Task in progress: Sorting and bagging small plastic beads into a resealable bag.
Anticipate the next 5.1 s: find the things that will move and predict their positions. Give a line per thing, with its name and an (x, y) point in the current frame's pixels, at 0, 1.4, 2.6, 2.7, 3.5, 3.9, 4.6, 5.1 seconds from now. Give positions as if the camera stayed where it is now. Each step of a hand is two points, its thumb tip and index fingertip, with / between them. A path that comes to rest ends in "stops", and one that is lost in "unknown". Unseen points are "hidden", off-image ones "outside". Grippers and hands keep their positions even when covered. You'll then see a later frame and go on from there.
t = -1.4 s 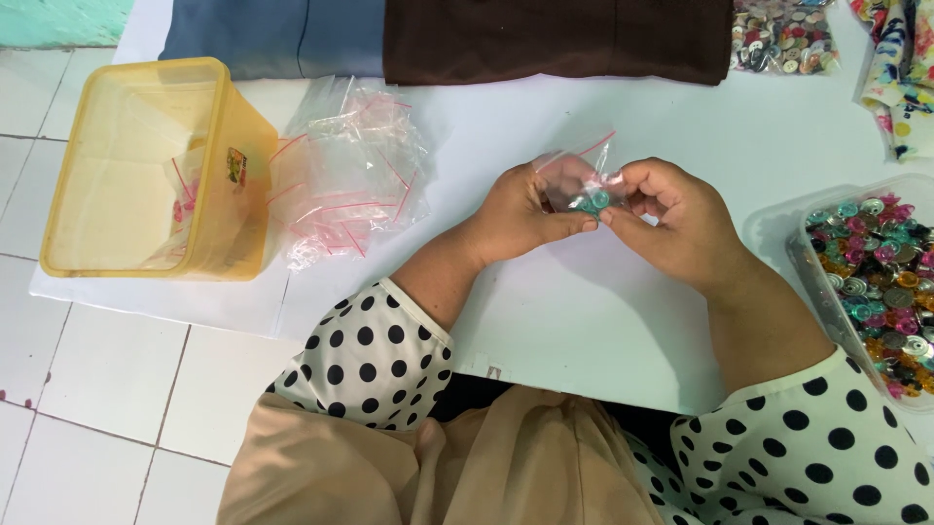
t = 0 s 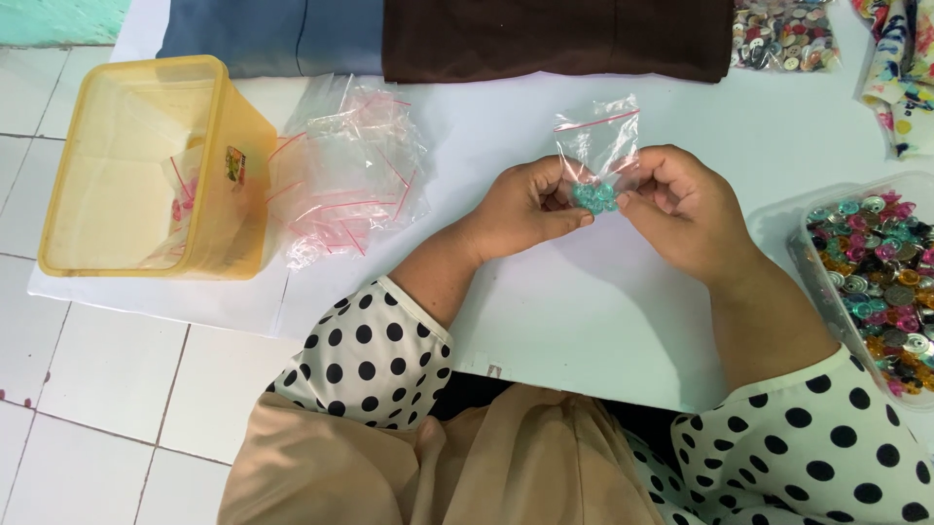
small clear zip bag of teal beads: (597, 165) (596, 177) (587, 287) (581, 313) (575, 329) (576, 330) (576, 333) (574, 338)
left hand: (587, 218)/(589, 190) (585, 208)/(578, 196) (573, 347)/(576, 317) (568, 377)/(573, 343) (565, 389)/(566, 365) (564, 392)/(560, 375) (563, 386)/(565, 371) (566, 398)/(561, 378)
right hand: (624, 196)/(625, 179) (615, 204)/(618, 180) (618, 334)/(611, 319) (606, 363)/(604, 346) (580, 387)/(589, 349) (582, 382)/(590, 351) (571, 406)/(582, 354) (577, 417)/(580, 376)

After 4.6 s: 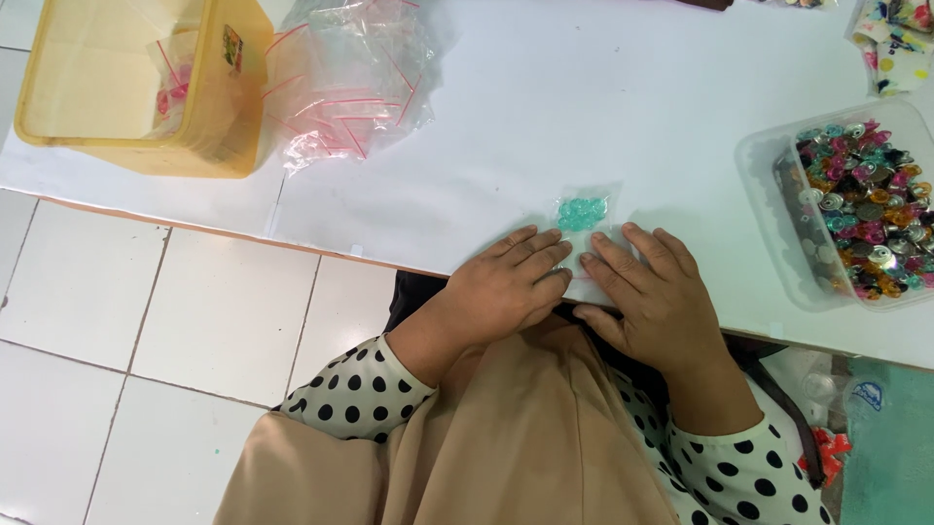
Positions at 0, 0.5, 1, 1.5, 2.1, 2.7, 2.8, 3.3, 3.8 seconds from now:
right hand: (573, 307)/(586, 258) (578, 316)/(584, 278) (584, 307)/(592, 287) (584, 313)/(583, 286) (589, 301)/(593, 276) (588, 301)/(593, 287) (587, 301)/(594, 287) (587, 303)/(596, 289) (598, 292)/(598, 283)

